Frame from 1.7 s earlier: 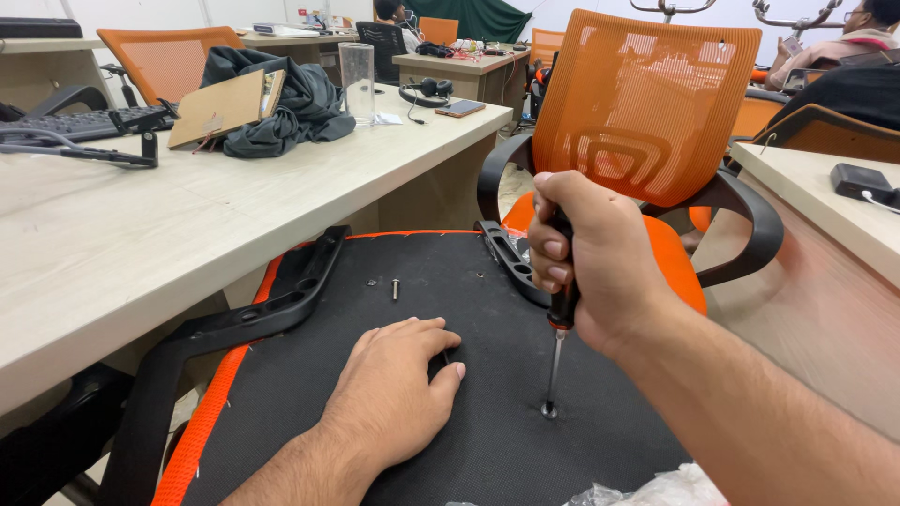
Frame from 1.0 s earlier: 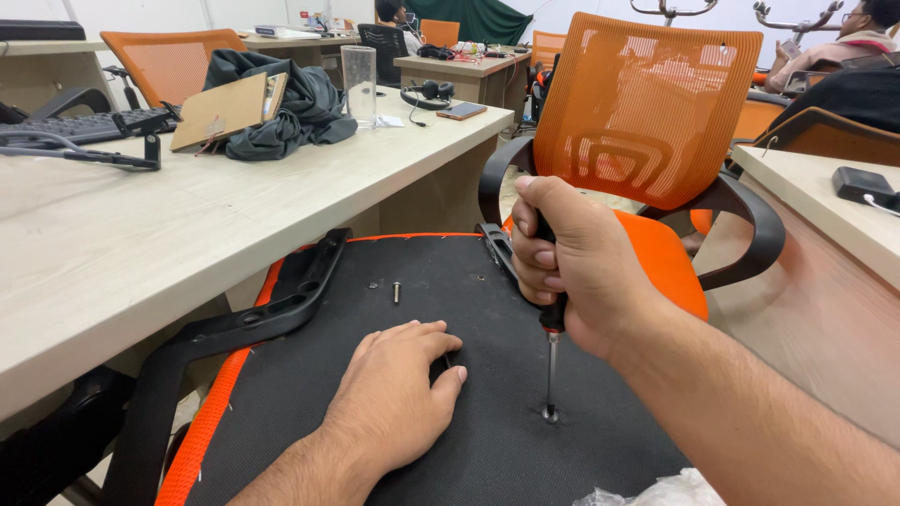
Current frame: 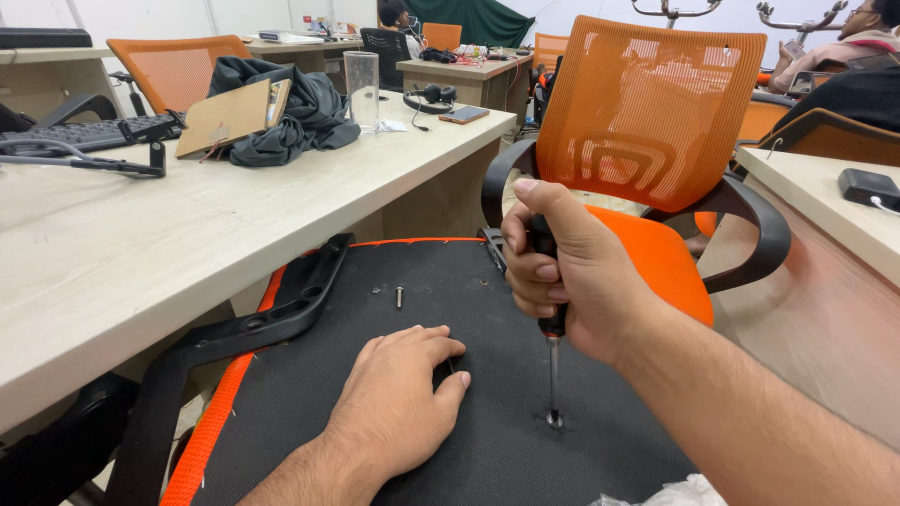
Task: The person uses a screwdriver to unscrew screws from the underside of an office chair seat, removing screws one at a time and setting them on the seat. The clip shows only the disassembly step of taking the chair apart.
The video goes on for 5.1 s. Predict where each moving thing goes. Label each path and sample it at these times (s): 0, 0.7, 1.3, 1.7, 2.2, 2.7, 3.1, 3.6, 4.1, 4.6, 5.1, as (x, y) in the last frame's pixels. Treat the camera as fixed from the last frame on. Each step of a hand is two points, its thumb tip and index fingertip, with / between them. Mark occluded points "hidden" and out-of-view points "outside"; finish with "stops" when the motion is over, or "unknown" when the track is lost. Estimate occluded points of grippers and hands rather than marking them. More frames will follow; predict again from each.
right hand: (528, 190)/(528, 247) (552, 181)/(534, 249) (558, 253)/(524, 295) (546, 263)/(527, 285) (534, 266)/(529, 286) (556, 263)/(531, 295) (570, 265)/(537, 312) (580, 257)/(542, 310) (590, 257)/(547, 312) (584, 254)/(532, 308) (573, 234)/(533, 274)

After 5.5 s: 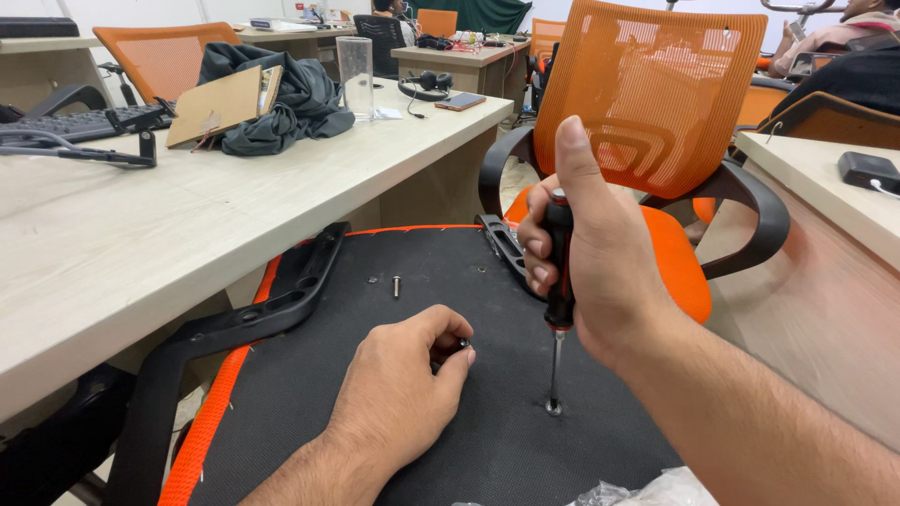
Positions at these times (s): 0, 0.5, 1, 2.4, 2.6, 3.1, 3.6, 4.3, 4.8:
black and red screwdriver: (560, 297) (553, 297) (543, 319) (573, 303) (571, 301) (574, 298) (551, 291) (545, 290) (541, 289)
right hand: (583, 128)/(544, 216) (534, 179)/(537, 232) (512, 218)/(515, 271) (625, 163)/(565, 214) (634, 154)/(563, 221) (638, 155)/(561, 225) (547, 245)/(532, 292) (537, 258)/(520, 298) (538, 246)/(527, 296)

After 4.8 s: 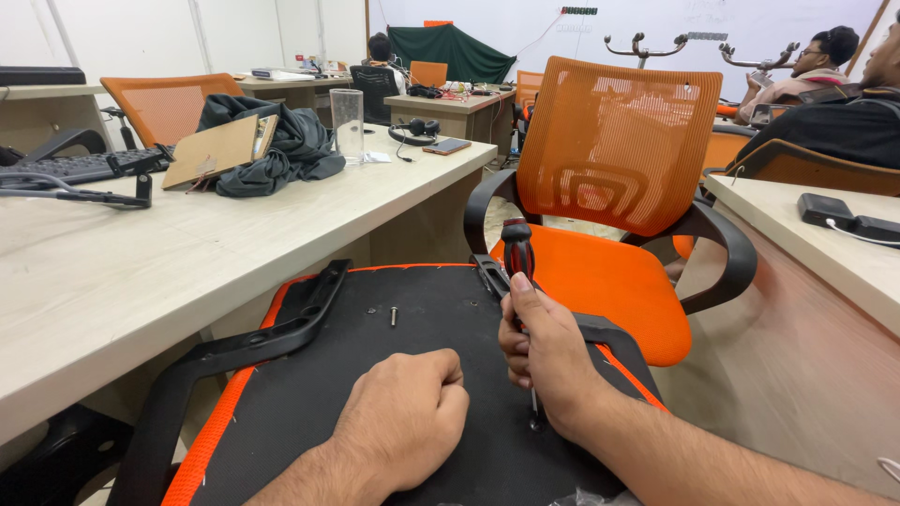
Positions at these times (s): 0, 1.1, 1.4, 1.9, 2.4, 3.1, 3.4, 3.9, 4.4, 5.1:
black and red screwdriver: (525, 315) (519, 317) (523, 321) (531, 320) (522, 321) (537, 317) (533, 317) (539, 316) (546, 318) (531, 316)
left hand: (451, 392)/(451, 402) (457, 411)/(443, 399) (480, 436)/(465, 434) (484, 431)/(470, 433) (487, 424)/(475, 426) (488, 425)/(475, 427) (488, 423)/(475, 427) (487, 416)/(474, 422) stops
right hand: (521, 276)/(513, 323) (516, 280)/(504, 324) (519, 287)/(508, 330) (530, 289)/(517, 331) (510, 312)/(507, 339) (534, 295)/(520, 331) (526, 301)/(517, 310) (549, 290)/(534, 312) (564, 286)/(532, 307) (513, 311)/(510, 344)

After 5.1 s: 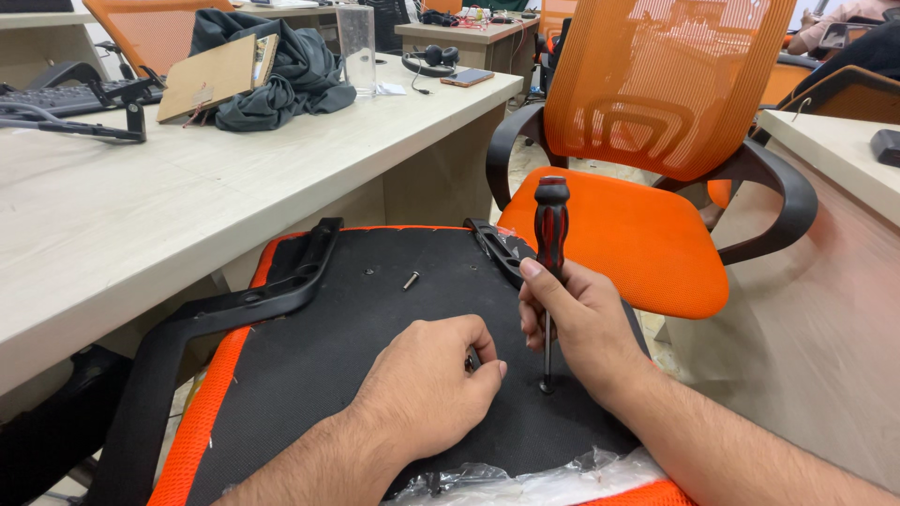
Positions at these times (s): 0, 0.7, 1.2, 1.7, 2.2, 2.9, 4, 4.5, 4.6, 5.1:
right hand: (531, 267)/(526, 302) (527, 317)/(538, 345) (541, 330)/(538, 333) (535, 334)/(535, 329) (538, 334)/(543, 333) (540, 323)/(540, 324) (536, 324)/(537, 337) (538, 325)/(540, 330) stops

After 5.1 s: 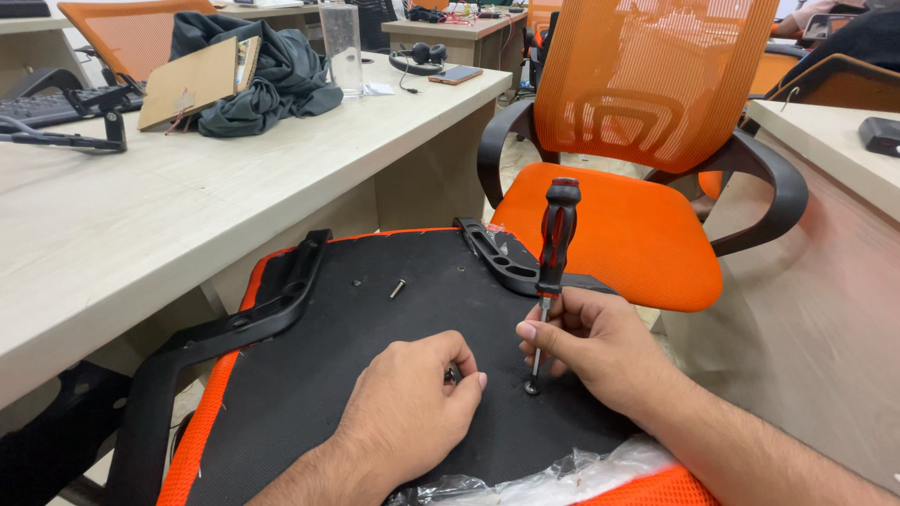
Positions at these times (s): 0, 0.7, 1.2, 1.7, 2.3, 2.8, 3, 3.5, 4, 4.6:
black and red screwdriver: (551, 271) (548, 277) (553, 277) (557, 279) (536, 270) (518, 272) (522, 271) (532, 277) (517, 282) (531, 283)
handful of dark screws: (451, 374) (450, 367) (447, 364) (443, 363) (439, 362) stops
left hand: (479, 383)/(466, 391) (477, 378)/(464, 385) (472, 376)/(460, 382) (477, 372)/(462, 381) (468, 372)/(456, 382) stops
right hand: (527, 330)/(528, 334) (528, 335)/(531, 339) (530, 329)/(528, 336) (537, 332)/(534, 328) (524, 330)/(517, 334) (510, 322)/(508, 336) (518, 320)/(510, 335) (520, 339)/(519, 341) (512, 340)/(511, 349) (513, 329)/(512, 358)

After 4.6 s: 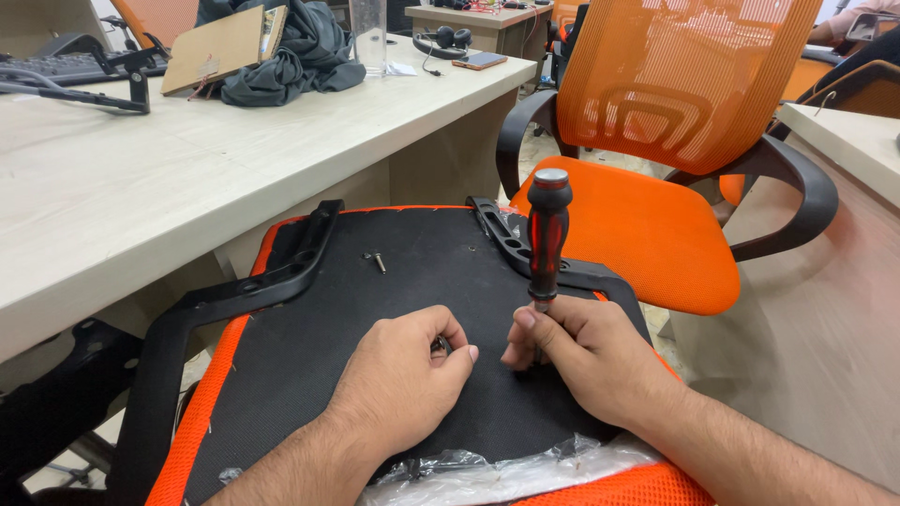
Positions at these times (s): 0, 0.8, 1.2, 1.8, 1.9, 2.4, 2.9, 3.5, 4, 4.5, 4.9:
black and red screwdriver: (544, 271) (559, 266) (552, 261) (565, 266) (568, 266) (568, 267) (566, 264) (566, 265) (561, 262) (559, 261) (566, 260)
right hand: (523, 317)/(520, 347) (534, 303)/(523, 346) (526, 307)/(523, 344) (528, 308)/(529, 347) (529, 306)/(527, 345) (528, 310)/(529, 348) (529, 312)/(528, 346) (530, 311)/(527, 345) (527, 312)/(525, 345) (525, 308)/(524, 343) (535, 304)/(525, 341)

